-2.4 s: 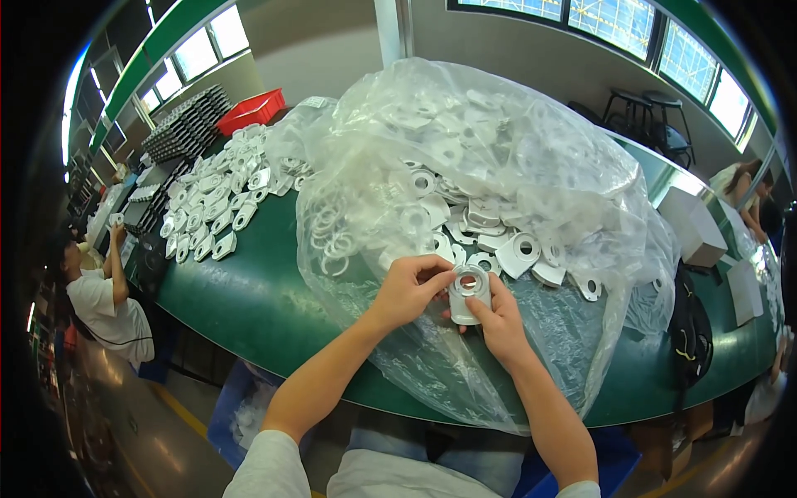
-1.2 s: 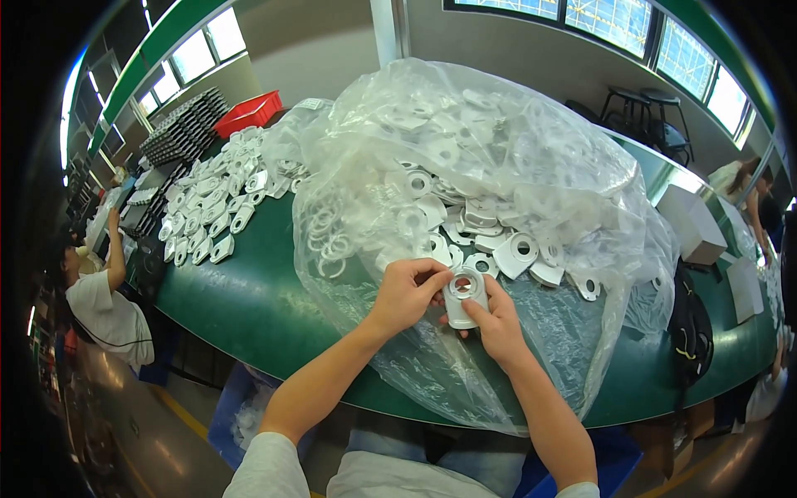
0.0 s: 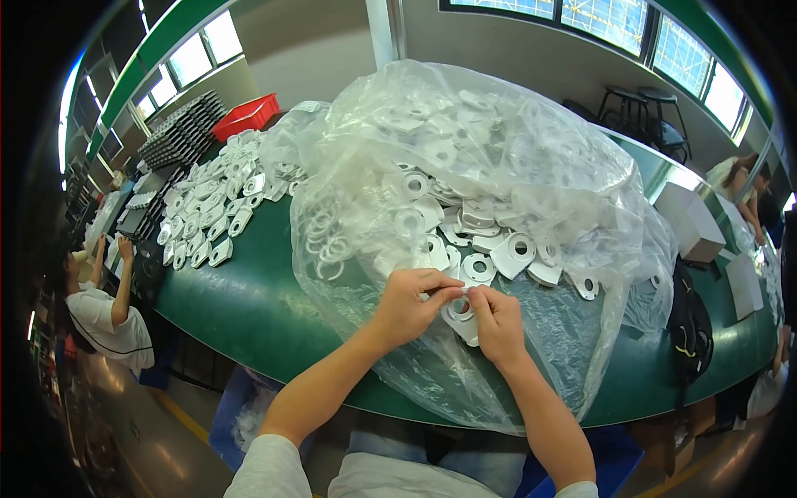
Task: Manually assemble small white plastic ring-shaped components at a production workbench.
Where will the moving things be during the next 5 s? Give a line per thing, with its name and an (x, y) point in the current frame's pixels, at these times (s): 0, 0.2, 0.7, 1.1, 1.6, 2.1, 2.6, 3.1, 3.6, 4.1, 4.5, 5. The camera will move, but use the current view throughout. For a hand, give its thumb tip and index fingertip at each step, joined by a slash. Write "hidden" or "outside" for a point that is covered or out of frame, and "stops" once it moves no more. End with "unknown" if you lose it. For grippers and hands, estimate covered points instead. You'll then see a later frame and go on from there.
white plastic housing with round hole: (463, 316) (464, 314) (453, 313) (232, 247) (221, 252) stops
white plastic housing with round hole: hidden hidden hidden hidden hidden (502, 256) (486, 307) (480, 305) (476, 291) (524, 279) (530, 282) (521, 283)
clear plastic ring: hidden hidden hidden hidden hidden hidden (534, 286) (486, 286) (480, 273) (528, 265) (534, 268) (524, 270)
large translucent plastic bag of parts: (474, 214) (474, 214) (474, 214) (474, 214) (474, 214) (474, 214) (474, 214) (474, 214) (474, 214) (474, 214) (488, 209) (488, 203)
left hand: (457, 296)/(461, 285) (458, 290)/(460, 282) (434, 287)/(439, 281) (210, 244)/(214, 246) (413, 251)/(417, 236) (494, 262)/(490, 241) (482, 309)/(487, 278) (480, 295)/(481, 272) (465, 276)/(463, 258) (456, 299)/(458, 272) (391, 242)/(373, 219) (392, 277)/(400, 266)
right hand: (472, 290)/(466, 308) (476, 287)/(471, 305) (476, 286)/(461, 297) (467, 285)/(458, 293) (522, 289)/(514, 285) (640, 283)/(646, 282) (560, 293)/(555, 288) (507, 286)/(504, 279) (494, 276)/(486, 266) (542, 264)/(531, 260) (545, 267)/(534, 261) (539, 266)/(528, 263)

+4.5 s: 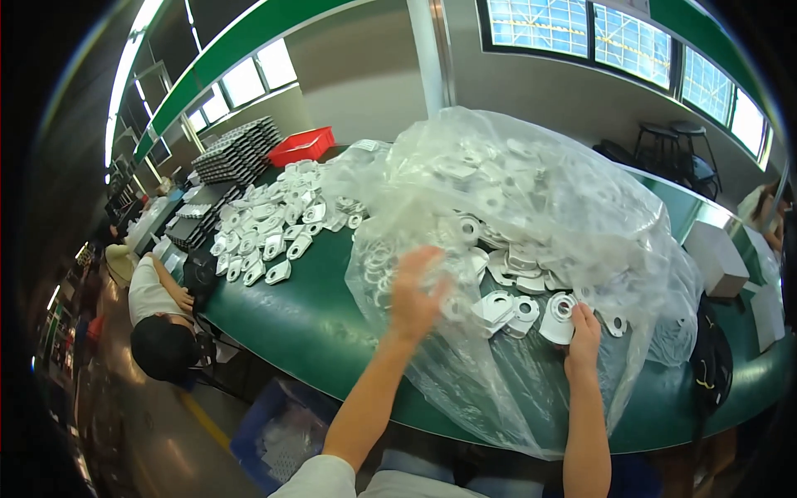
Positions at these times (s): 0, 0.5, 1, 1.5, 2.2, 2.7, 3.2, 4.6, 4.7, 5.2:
white plastic housing with round hole: (559, 319) (551, 320) (545, 321) (540, 323) (520, 333) (514, 339) (513, 339) (523, 330) (524, 332) (518, 340)
clear plastic ring: (563, 306) (554, 308) (547, 308) (542, 312) (520, 321) (514, 324) (515, 325) (525, 315) (525, 318) (519, 327)
white C-shaped plastic ring: hidden hidden hidden hidden (509, 310) (513, 316) (517, 318) (525, 311) (526, 314) hidden
left hand: (438, 279)/(423, 258) (435, 310)/(443, 302) (371, 303)/(367, 297) (350, 252)/(346, 266) (501, 297)/(505, 294) (505, 309)/(508, 308) (508, 313)/(511, 305) (511, 311)/(514, 307) (513, 312)/(516, 306) (515, 319)/(518, 309)
right hand: (573, 304)/(564, 300) (567, 304)/(558, 302) (558, 306)/(548, 305) (551, 309)/(541, 307) (544, 307)/(523, 317) (534, 317)/(516, 319) (515, 337)/(514, 315) (534, 316)/(518, 314) (536, 315)/(519, 318) (528, 321)/(517, 328)

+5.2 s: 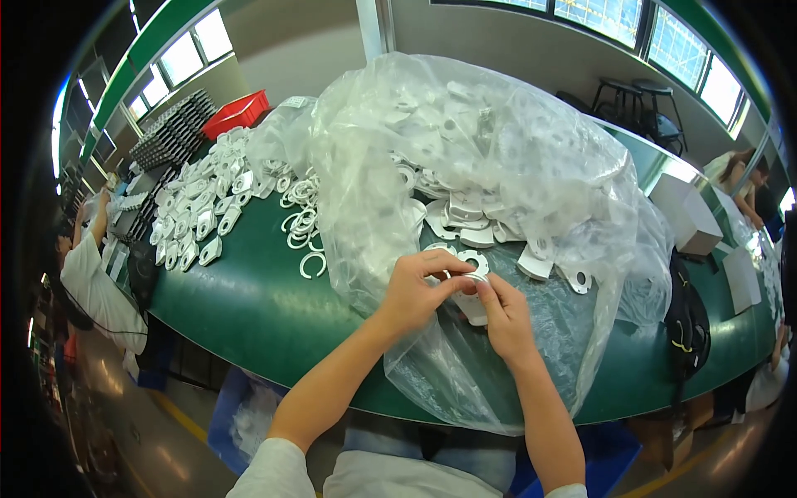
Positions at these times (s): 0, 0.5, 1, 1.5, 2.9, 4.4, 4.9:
white plastic housing with round hole: (472, 303) (468, 311) (481, 314) (482, 317) (476, 290) stops
clear plastic ring: (473, 288) (466, 298) (477, 306) (480, 310) (479, 271) (479, 276) (472, 286)
left hand: (466, 280)/(470, 268) (464, 280)/(465, 276) (463, 299)/(474, 283) (466, 298)/(473, 287) (466, 281)/(472, 262) (472, 287)/(476, 269) (468, 286)/(472, 274)
right hand: (482, 281)/(471, 289) (480, 280)/(468, 299) (492, 283)/(482, 299) (488, 288)/(486, 301) (489, 283)/(477, 272) (484, 295)/(483, 279) (490, 297)/(488, 282)

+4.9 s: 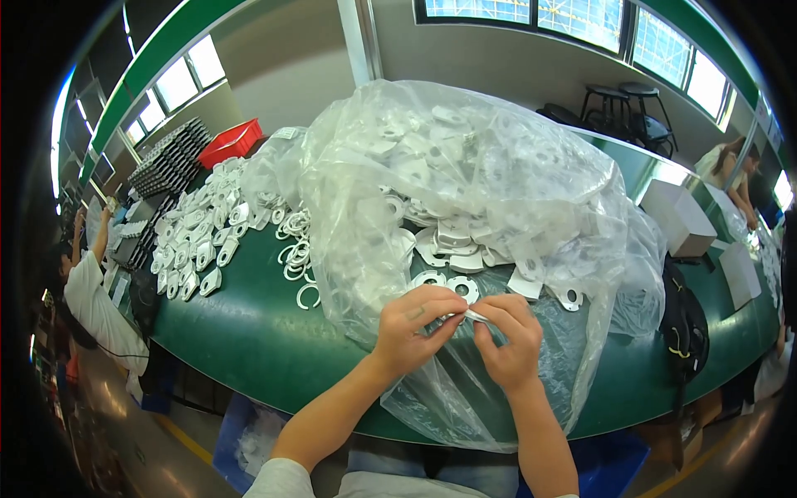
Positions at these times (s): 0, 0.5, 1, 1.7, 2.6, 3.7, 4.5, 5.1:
white plastic housing with round hole: (468, 315) (459, 334) (364, 331) hidden hidden hidden hidden hidden
white plastic housing with round hole: hidden hidden hidden hidden (425, 298) (435, 287) (459, 308) (470, 310)
clear plastic ring: hidden hidden hidden hidden hidden (624, 304) (462, 289) (470, 297)
left hand: (458, 314)/(461, 303) (453, 339)/(454, 303) (335, 311)/(342, 314) (381, 265)/(384, 255) (435, 305)/(424, 277) (447, 298)/(439, 260) (459, 290)/(467, 274) (320, 277)/(316, 266)
right hand: (480, 323)/(477, 308) (474, 317)/(468, 329) (475, 323)/(457, 332) (500, 296)/(488, 300) (628, 249)/(631, 233) (625, 307)/(630, 287) (467, 303)/(463, 273) (481, 290)/(462, 288)

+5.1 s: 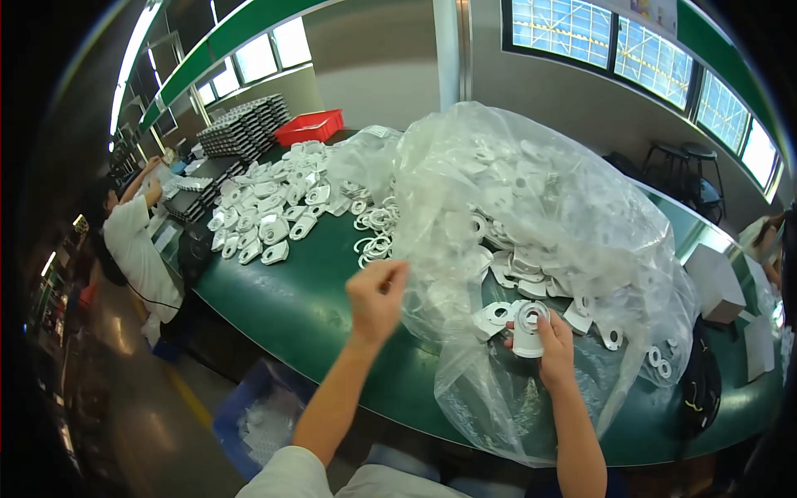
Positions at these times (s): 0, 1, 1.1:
white plastic housing with round hole: (529, 330) (509, 342) (508, 342)
clear plastic ring: (532, 317) (507, 330) (507, 330)
left hand: (404, 271)/(403, 260) (510, 307)/(514, 305) (509, 307)/(513, 306)
right hand: (543, 314)/(526, 309) (531, 314)/(501, 320) (531, 315)/(501, 320)

